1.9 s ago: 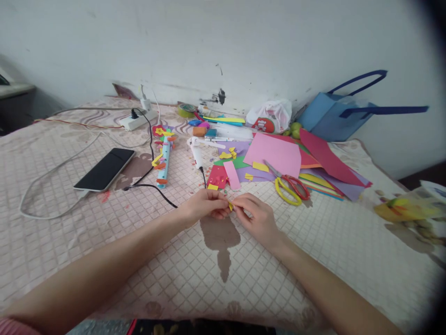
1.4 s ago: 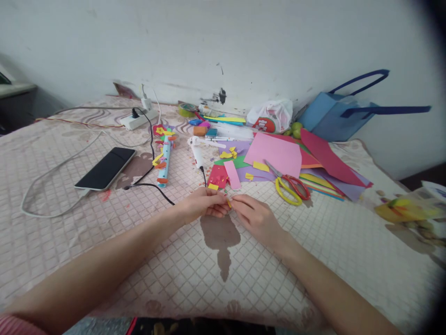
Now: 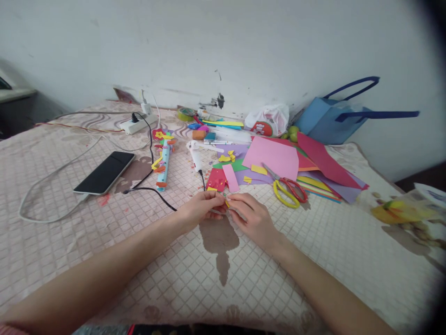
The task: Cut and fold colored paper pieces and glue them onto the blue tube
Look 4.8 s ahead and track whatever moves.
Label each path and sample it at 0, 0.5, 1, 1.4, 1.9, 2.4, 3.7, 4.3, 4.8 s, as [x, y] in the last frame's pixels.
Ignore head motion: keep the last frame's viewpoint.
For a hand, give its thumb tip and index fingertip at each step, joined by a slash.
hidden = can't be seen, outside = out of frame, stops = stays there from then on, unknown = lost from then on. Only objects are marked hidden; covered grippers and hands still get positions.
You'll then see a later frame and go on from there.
left hand: [228, 200]/[226, 204] [229, 198]/[229, 206] [231, 205]/[228, 206] [231, 209]/[226, 212] [229, 200]/[226, 204] [222, 188]/[221, 191] [233, 208]/[227, 211] stops
right hand: [234, 211]/[224, 205] [236, 208]/[228, 206] [235, 203]/[233, 207] [233, 207]/[234, 213] [236, 204]/[237, 209] [239, 201]/[239, 206] [234, 205]/[236, 214] stops

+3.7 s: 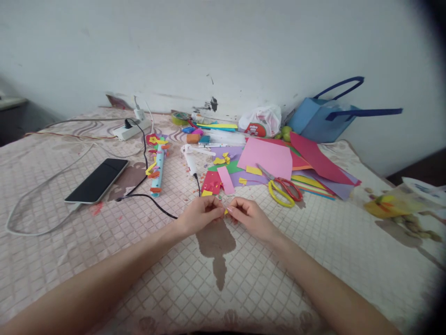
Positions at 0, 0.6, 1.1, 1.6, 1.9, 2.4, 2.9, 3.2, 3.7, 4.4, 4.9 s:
small folded yellow paper piece: [226, 212] [227, 211] [225, 211] [224, 204] [224, 203] [224, 203] [227, 212] stops
scissors with yellow and red handles: [278, 186] [278, 186] [278, 186] [273, 182] [275, 183] [294, 168] [247, 195] stops
left hand: [228, 210]/[223, 214] [229, 208]/[223, 213] [227, 209]/[222, 213] [224, 202]/[219, 206] [224, 201]/[218, 205] [224, 201]/[219, 205] [230, 210]/[224, 213] [229, 209]/[224, 213] [230, 210]/[223, 215] stops
right hand: [229, 207]/[231, 216] [229, 206]/[230, 216] [227, 207]/[229, 215] [271, 180]/[273, 183] [274, 189]/[285, 188] [277, 176]/[279, 180] [229, 209]/[235, 206] [228, 210]/[235, 208] stops

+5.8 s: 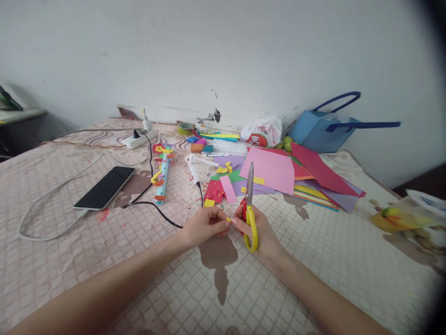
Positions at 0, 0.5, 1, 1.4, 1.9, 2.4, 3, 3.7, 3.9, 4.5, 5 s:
small folded yellow paper piece: [229, 220] [230, 220] [230, 219] [231, 224] [231, 224] [229, 221] [226, 211] [230, 182] [229, 182] [233, 184] [211, 191]
scissors with yellow and red handles: [249, 207] [249, 205] [253, 204] [259, 200] [267, 195] [248, 206] [250, 204] [242, 212] [241, 210] [246, 209] [254, 206]
left hand: [233, 225]/[227, 227] [231, 219]/[225, 222] [232, 218]/[225, 222] [233, 223]/[226, 226] [232, 222]/[226, 225] [232, 220]/[226, 223] [228, 212]/[222, 215] [228, 182]/[226, 187] [227, 181]/[226, 186] [231, 182]/[230, 187] [212, 191]/[208, 194]
right hand: [231, 218]/[238, 217] [232, 217]/[237, 218] [236, 214]/[241, 215] [242, 209]/[245, 211] [250, 203]/[254, 203] [230, 217]/[235, 217] [234, 216]/[239, 215] [235, 217]/[239, 230] [233, 216]/[238, 230] [239, 216]/[234, 224] [249, 209]/[237, 214]

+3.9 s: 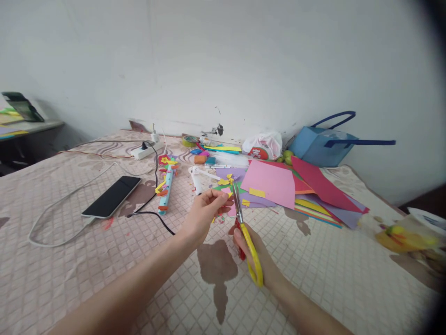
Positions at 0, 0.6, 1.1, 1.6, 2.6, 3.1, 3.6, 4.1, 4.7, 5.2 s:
small folded yellow paper piece: [230, 195] [234, 197] [213, 203] hidden hidden hidden hidden [226, 212] [229, 217] [228, 220]
scissors with yellow and red handles: [241, 223] [246, 222] [254, 219] [252, 220] [253, 220] [253, 219] [249, 220] [244, 204] [246, 208] [247, 211]
white hot glue gun: [197, 179] [197, 179] [197, 179] [197, 172] [199, 165] [198, 163] [199, 168] stops
left hand: [228, 194]/[227, 199] [232, 195]/[231, 200] [213, 203]/[210, 206] [204, 185]/[202, 187] [209, 175]/[209, 176] [209, 173]/[208, 173] [213, 184]/[210, 188] [228, 212]/[225, 215] [232, 221]/[228, 223] [231, 222]/[226, 223]
right hand: [233, 229]/[238, 243] [240, 229]/[235, 237] [249, 222]/[238, 227] [248, 224]/[236, 229] [248, 225]/[237, 230] [249, 223]/[238, 230] [244, 225]/[236, 230] [228, 213]/[234, 208] [231, 216]/[237, 212] [231, 219]/[235, 215]

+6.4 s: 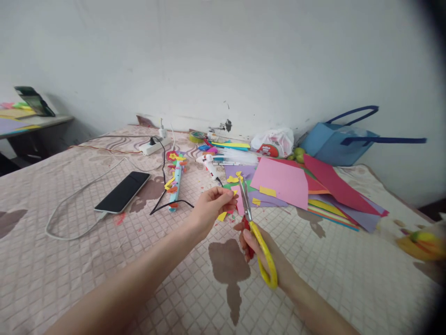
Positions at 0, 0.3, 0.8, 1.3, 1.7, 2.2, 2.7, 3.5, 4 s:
small folded yellow paper piece: [236, 193] [244, 184] [248, 183] [248, 183] [248, 183] [248, 186] stops
left hand: [235, 193]/[232, 197] [244, 184]/[241, 188] [249, 183]/[245, 188] [248, 184]/[245, 188] stops
right hand: [243, 230]/[236, 232] [249, 229]/[240, 230] [245, 226]/[243, 233] [243, 227]/[245, 235] [244, 225]/[246, 235] [245, 225]/[248, 235] [244, 225]/[248, 234] [244, 227]/[252, 237] [245, 229]/[254, 239]

